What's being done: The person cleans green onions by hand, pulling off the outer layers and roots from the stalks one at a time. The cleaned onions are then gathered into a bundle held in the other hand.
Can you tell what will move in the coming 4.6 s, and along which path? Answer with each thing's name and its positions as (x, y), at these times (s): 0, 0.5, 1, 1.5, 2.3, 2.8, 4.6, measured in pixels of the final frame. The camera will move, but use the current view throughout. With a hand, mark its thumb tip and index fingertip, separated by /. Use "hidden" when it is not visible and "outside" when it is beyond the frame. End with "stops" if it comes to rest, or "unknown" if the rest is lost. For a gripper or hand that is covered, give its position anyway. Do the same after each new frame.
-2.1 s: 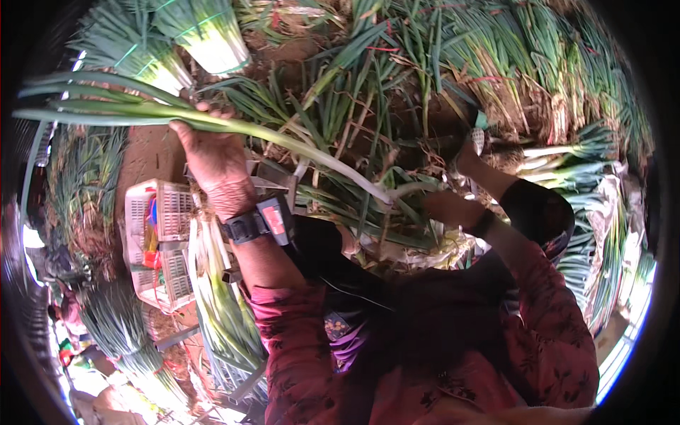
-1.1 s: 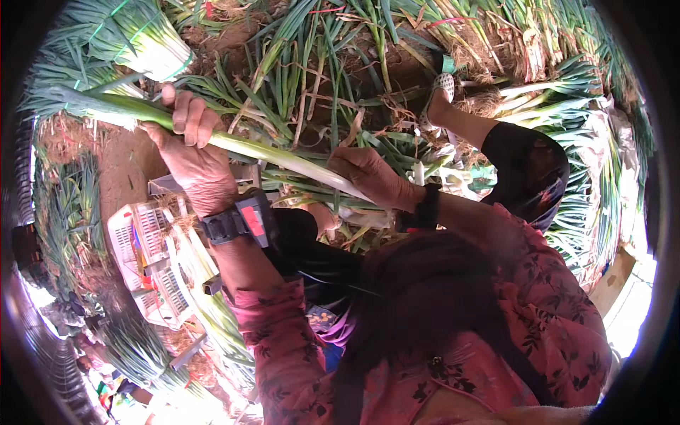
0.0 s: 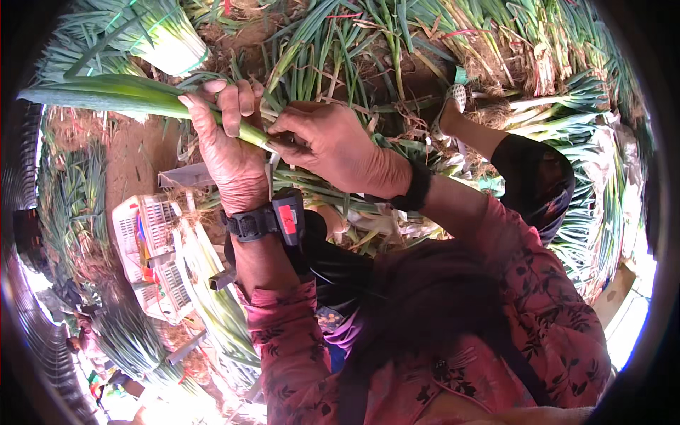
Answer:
large green onion with thick leaves: (228, 124) (210, 153) (187, 166) (153, 198) (210, 158) (218, 135) (282, 125)
long green onion with a bent leaf: (395, 51) (395, 51) (395, 51) (395, 51) (384, 30) (376, 66) (321, 104)
left hand: (179, 101)/(218, 84) (138, 138)/(167, 116) (111, 167)/(135, 137) (95, 217)/(111, 195) (181, 120)/(195, 119) (204, 103)/(214, 106) (308, 100)/(290, 79)
right hand: (282, 144)/(281, 129) (346, 138)/(344, 135) (379, 167)/(373, 155) (436, 189)/(431, 184) (402, 106)/(412, 108) (379, 161)/(377, 163) (359, 128)/(336, 126)

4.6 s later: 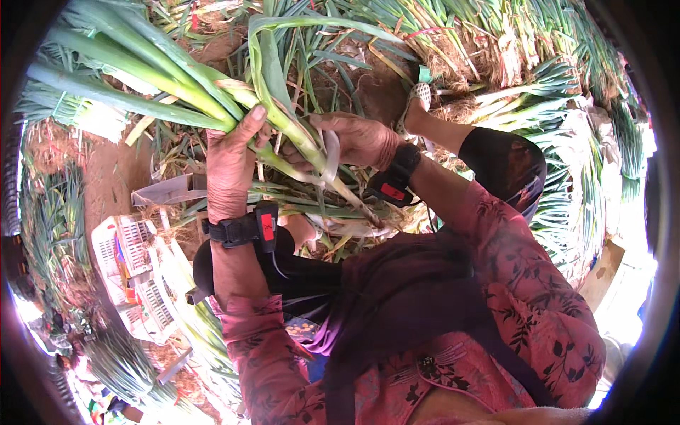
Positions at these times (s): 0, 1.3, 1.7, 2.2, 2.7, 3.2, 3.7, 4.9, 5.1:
large green onion with thick leaves: (239, 136) (247, 132) (281, 139) (214, 134) (230, 139) (205, 140) (212, 142) (205, 138) (206, 134)
long green onion with a bent leaf: (271, 112) (274, 108) (300, 105) (230, 111) (251, 111) (222, 117) (231, 121) (221, 112) (225, 106)
left hand: (262, 109)/(245, 91) (258, 95)/(250, 78) (299, 110)/(302, 107) (207, 90)/(211, 87) (241, 94)/(249, 91) (209, 93)/(200, 99) (219, 96)/(212, 104) (206, 98)/(194, 83) (206, 93)/(194, 84)
right hand: (316, 133)/(294, 133) (320, 102)/(312, 110) (322, 104)/(318, 110) (348, 137)/(347, 128) (282, 144)/(288, 128) (340, 224)/(338, 214) (306, 173)/(299, 165) (284, 164)/(290, 155) (299, 145)/(301, 128)

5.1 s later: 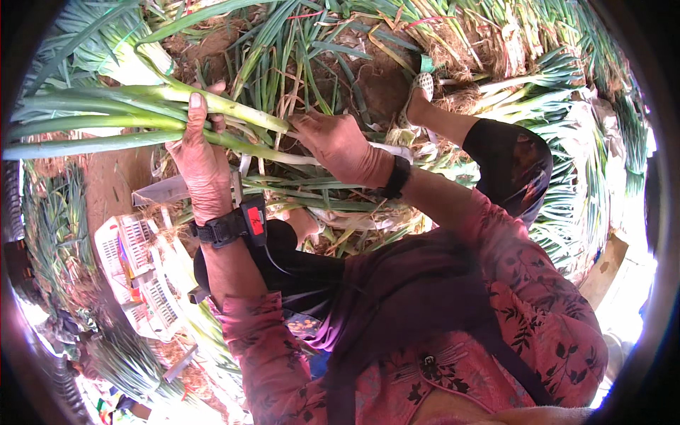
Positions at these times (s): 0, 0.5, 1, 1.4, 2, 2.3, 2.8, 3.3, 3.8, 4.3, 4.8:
large green onion with thick leaves: (200, 134) (184, 140) (134, 176) (135, 188) (114, 204) (139, 176) (155, 177) (156, 179) (189, 161) (206, 161) (222, 157)
long green onion with a bent leaf: (218, 104) (201, 113) (155, 153) (160, 165) (136, 189) (157, 166) (169, 175) (171, 175) (188, 144) (209, 143) (223, 141)
green onion with a curved stalk: hidden hidden hidden hidden hidden (305, 78) (294, 76) (296, 100) (288, 90) (252, 134) (254, 123)
left hand: (198, 92)/(187, 83) (166, 109)/(165, 93) (122, 142)/(119, 136) (113, 159)/(115, 152) (124, 174)/(118, 168) (125, 156)/(129, 145) (138, 164)/(145, 148) (145, 164)/(152, 149) (187, 124)/(188, 115) (223, 132)/(215, 105) (238, 130)/(224, 116)
right hand: (297, 141)/(299, 123) (322, 119)/(323, 117) (357, 127)/(353, 120) (338, 168)/(334, 159) (421, 213)/(416, 196) (369, 133)/(368, 127) (300, 115)/(301, 113) (319, 165)/(320, 166) (321, 134)/(323, 143) (318, 170)/(314, 155) (325, 108)/(324, 118)

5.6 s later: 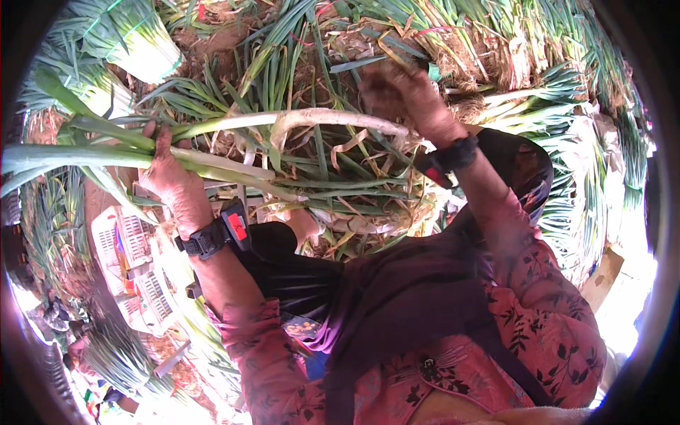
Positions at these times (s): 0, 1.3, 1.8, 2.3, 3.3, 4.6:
large green onion with thick leaves: (165, 163) (139, 189) (129, 197) (168, 165) (273, 139) (511, 219)
long green onion with a bent leaf: (170, 151) (144, 176) (134, 185) (173, 149) (280, 137) (510, 213)
green onion with a curved stalk: (212, 125) (183, 136) (167, 148) (206, 124) (297, 135) (508, 207)
left hand: (167, 129)/(152, 124) (131, 159)/(121, 155) (118, 168)/(108, 165) (169, 131)/(158, 122) (277, 119)/(282, 105) (382, 127)/(383, 124)
right hand: (383, 88)/(368, 71) (384, 156)/(376, 144) (407, 169)/(398, 164) (274, 144)/(264, 113) (379, 197)/(366, 182) (509, 211)/(505, 222)

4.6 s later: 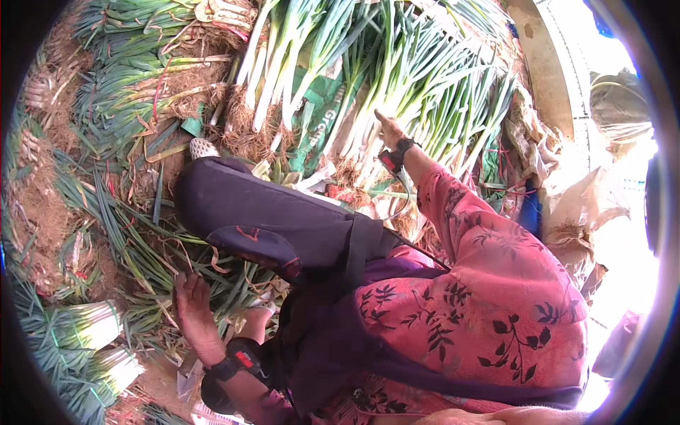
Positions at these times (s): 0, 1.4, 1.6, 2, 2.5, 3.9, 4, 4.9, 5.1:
slender green onion: hidden (180, 280) (170, 312) (174, 334) (166, 345) (157, 361) (159, 363) (156, 360) (152, 357)
left hand: (177, 292)/(181, 275) (159, 365)/(161, 353) (164, 349)/(164, 340) (162, 337)/(158, 333) (150, 374)/(149, 368) (150, 358)/(152, 350) (150, 363)/(151, 355) (148, 361)/(150, 354) (151, 365)/(147, 355)
right hand: (372, 112)/(385, 116) (202, 285)/(204, 286) (190, 316)/(187, 314) (196, 327)/(196, 320) (223, 265)/(216, 261) (155, 300)/(157, 300) (156, 277)/(157, 278) (177, 335)/(165, 336) (173, 332)/(160, 332)

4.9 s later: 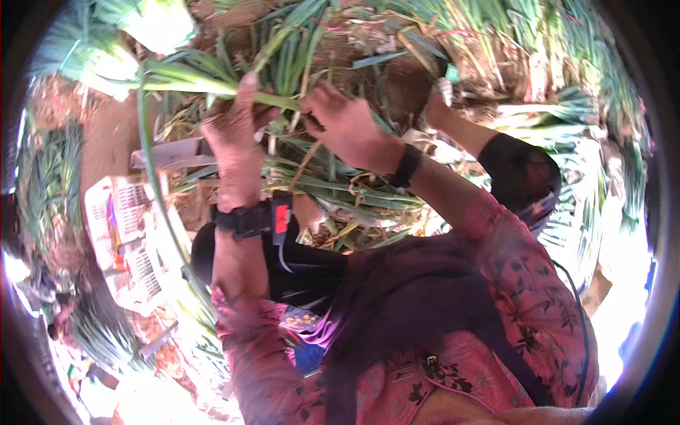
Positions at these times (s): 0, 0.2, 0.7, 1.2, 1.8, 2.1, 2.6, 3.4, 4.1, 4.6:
slender green onion: (250, 95) (257, 87) (272, 80) (246, 80) (254, 66) (210, 86) (189, 103) (163, 126) (169, 140) (190, 112)
left hand: (255, 80)/(255, 82) (269, 87)/(265, 78) (297, 83)/(297, 82) (254, 76)/(250, 79) (275, 71)/(271, 73) (213, 76)/(217, 85) (169, 95)/(178, 100) (136, 123)/(143, 114) (122, 142)/(132, 137) (150, 110)/(167, 97)
right hand: (310, 122)/(309, 105) (318, 116)/(312, 96) (332, 119)/(328, 106) (369, 107)/(359, 104) (326, 117)/(320, 107) (354, 157)/(347, 150) (335, 118)/(334, 111) (303, 131)/(301, 121) (364, 106)/(355, 114) (319, 153)/(315, 148)

